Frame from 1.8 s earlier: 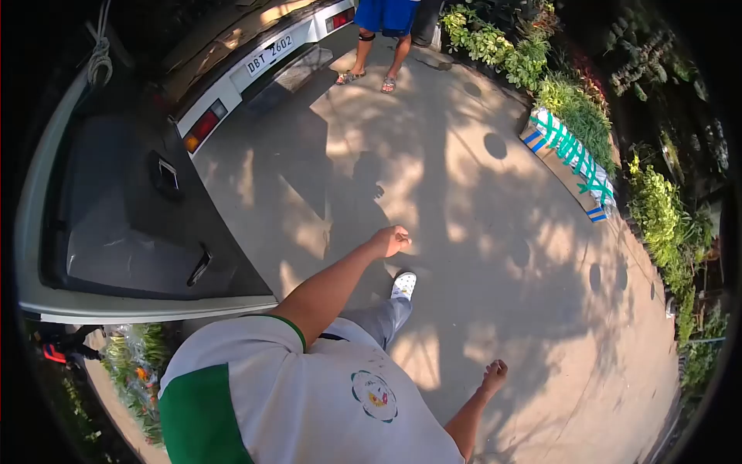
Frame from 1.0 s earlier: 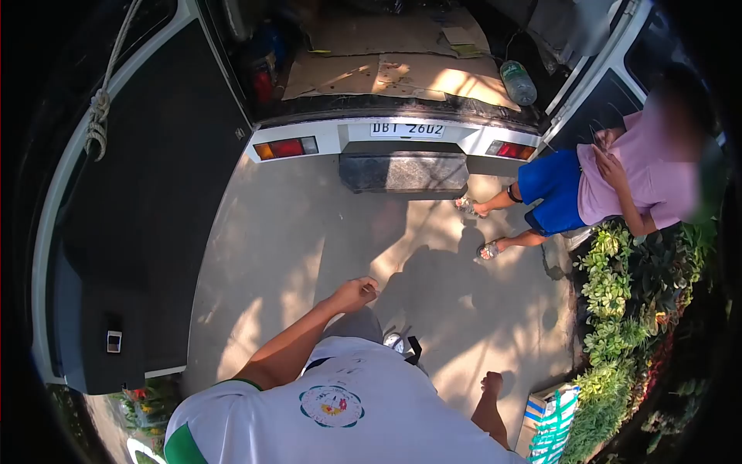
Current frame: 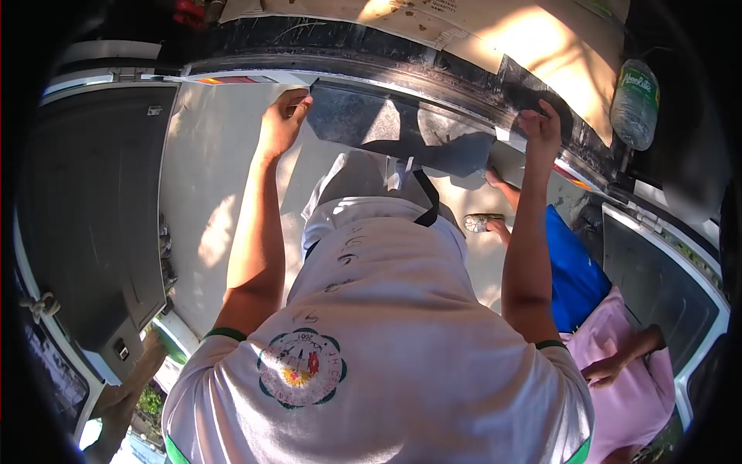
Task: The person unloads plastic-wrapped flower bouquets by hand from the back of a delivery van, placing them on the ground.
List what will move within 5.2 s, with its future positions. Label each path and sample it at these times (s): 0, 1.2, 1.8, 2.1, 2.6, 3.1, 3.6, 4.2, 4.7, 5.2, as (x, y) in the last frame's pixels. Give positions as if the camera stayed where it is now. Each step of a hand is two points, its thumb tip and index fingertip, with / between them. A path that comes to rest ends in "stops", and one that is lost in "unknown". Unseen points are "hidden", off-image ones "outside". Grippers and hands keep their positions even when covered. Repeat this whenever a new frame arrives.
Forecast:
bundle of wrapped green-leaved plants: hidden hidden outside outside outside outside outside (374, 414) (363, 451) (270, 448)
bundle of wrapped pink and dark-leaved plants: hidden hidden hidden hidden hidden outside hidden (455, 425) (345, 427) (253, 411)
left hand: (310, 99)/(304, 92) (410, 26)/(409, 14) unknown
right hand: (533, 113)/(540, 103) (514, 96)/(522, 89) (535, 1)/outside (558, 21)/(565, 4) unknown

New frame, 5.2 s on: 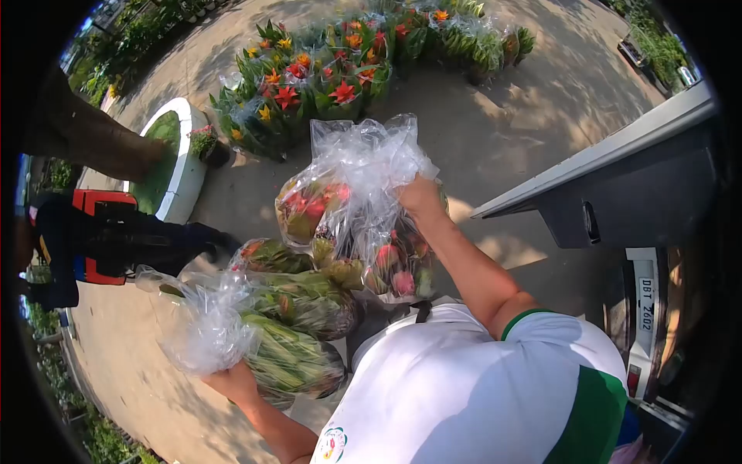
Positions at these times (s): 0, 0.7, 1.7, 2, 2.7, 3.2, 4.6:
bundle of wrapped green-leaved plants: (269, 328) outside outside (554, 0) (505, 13) (504, 9) outside
bundle of wrapped pink and dark-leaved plants: (354, 220) (514, 2) (615, 47) (596, 25) (530, 2) (500, 3) (509, 1)
left hand: (223, 338)/(208, 330) outside outside (556, 1)/outside (507, 27)/(505, 28) (520, 28)/(511, 25) (504, 5)/(503, 6)
right hand: (384, 177)/(387, 164) (550, 39)/(558, 46) (642, 64)/(647, 70) (619, 36)/(621, 40) (539, 5)/(538, 4) (505, 1)/(504, 0) outside

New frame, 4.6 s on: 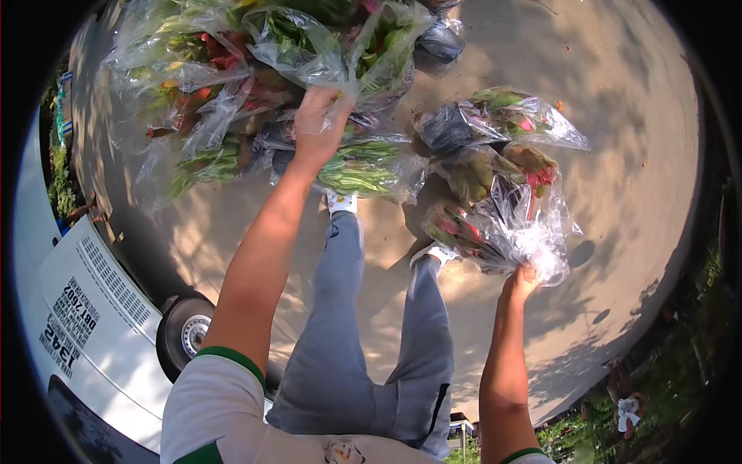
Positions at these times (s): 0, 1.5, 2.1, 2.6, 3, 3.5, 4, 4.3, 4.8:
bundle of wrapped green-leaved plants: (339, 49) (352, 57) (352, 57) (352, 57) hidden hidden hidden hidden hidden
bundle of wrapped pink and dark-leaved plants: (501, 209) (403, 211) (308, 151) (308, 151) (308, 151) (308, 151) hidden hidden hidden
small wrapped plant with pink bloom: (499, 119) (499, 119) (499, 119) (507, 108) (425, 105) (444, 99) hidden hidden hidden
wrapped narrow-leaved green plant: (354, 166) (258, 150) (240, 176) hidden hidden hidden hidden hidden hidden
wrapped plant in black pot: hidden hidden (416, 16) (412, 29) (406, 23) (372, 52) hidden hidden hidden
left hand: (351, 99)/(344, 93) (225, 163)/(222, 157) (199, 175)/(190, 169) outside outside/(344, 2) (349, 80)/(333, 60) unknown
right hand: (522, 259)/(537, 251) (439, 242)/(446, 230) (355, 194)/(362, 137) (527, 105)/(531, 109) (409, 167)/(414, 149) (483, 127)/(477, 117) (547, 15)/(556, 20) outside unknown

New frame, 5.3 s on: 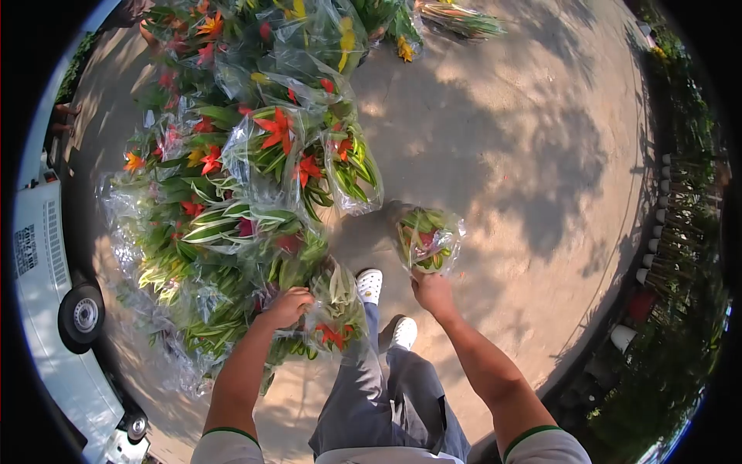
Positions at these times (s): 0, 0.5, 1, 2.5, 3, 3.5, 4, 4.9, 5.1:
wrapped leafy green potted plant: (427, 238) (343, 265) hidden hidden hidden hidden hidden hidden hidden
wrapped striped plants with red flower: (334, 313) (308, 337) hidden hidden hidden hidden hidden hidden hidden
left hand: (302, 309)/(311, 301) (275, 314)/(265, 313) (388, 204)/(372, 188) outside outside outside (91, 38)/(92, 43) unknown
right hand: (414, 281)/(416, 275) (345, 273)/(329, 254) (587, 38)/(583, 38) unknown

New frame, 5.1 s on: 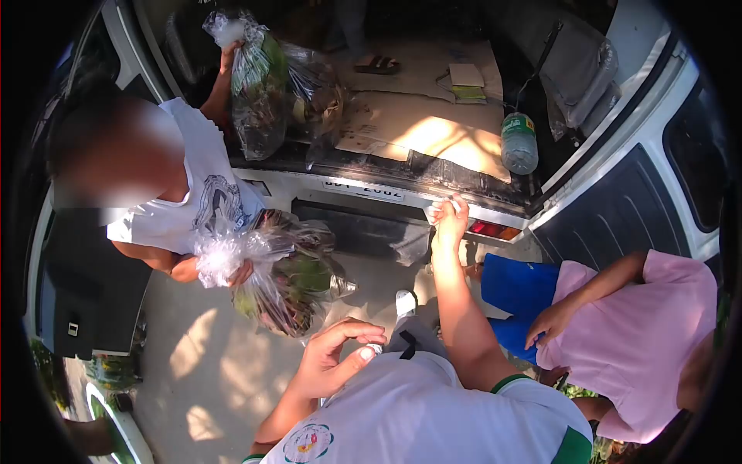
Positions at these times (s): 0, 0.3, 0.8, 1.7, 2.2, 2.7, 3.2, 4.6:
left hand: (372, 353)/(380, 332) (369, 267)/(368, 251) (357, 180)/(356, 178) (293, 124)/(295, 126) (333, 161)/(331, 160) (315, 159)/(312, 158) (309, 148)/(308, 147) (307, 150)/(306, 151)
right hand: (446, 200)/(454, 195) (434, 190)/(431, 185) (442, 168)/(439, 167) (458, 177)/(457, 177) (470, 178)/(468, 180) (467, 162)/(468, 166) (470, 171)/(468, 172) (473, 175)/(470, 176)

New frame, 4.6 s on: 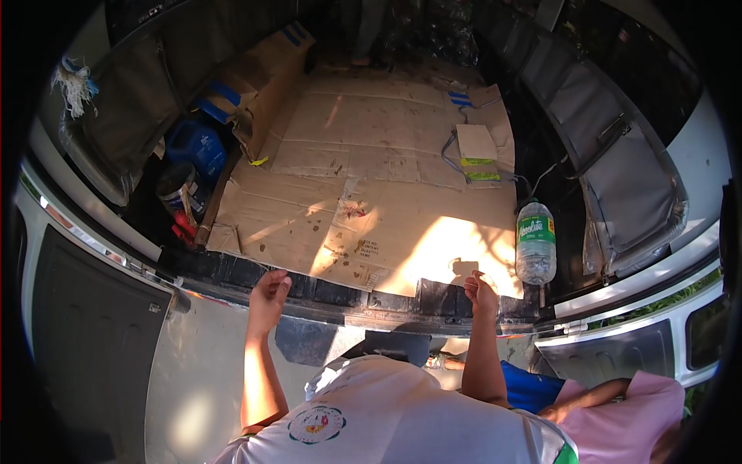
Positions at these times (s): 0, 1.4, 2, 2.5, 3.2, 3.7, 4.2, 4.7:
left hand: (287, 281)/(285, 276) (282, 277)/(280, 273) (330, 310)/(323, 297) (324, 324)/(317, 306) (323, 326)/(316, 306) unknown
right hand: (478, 273)/(473, 272) (463, 257)/(460, 258) (420, 294)/(420, 295) (407, 315)/(412, 308) (404, 316)/(410, 308) (404, 313)/(410, 307) (439, 271)/(444, 267) (544, 109)/(557, 109)

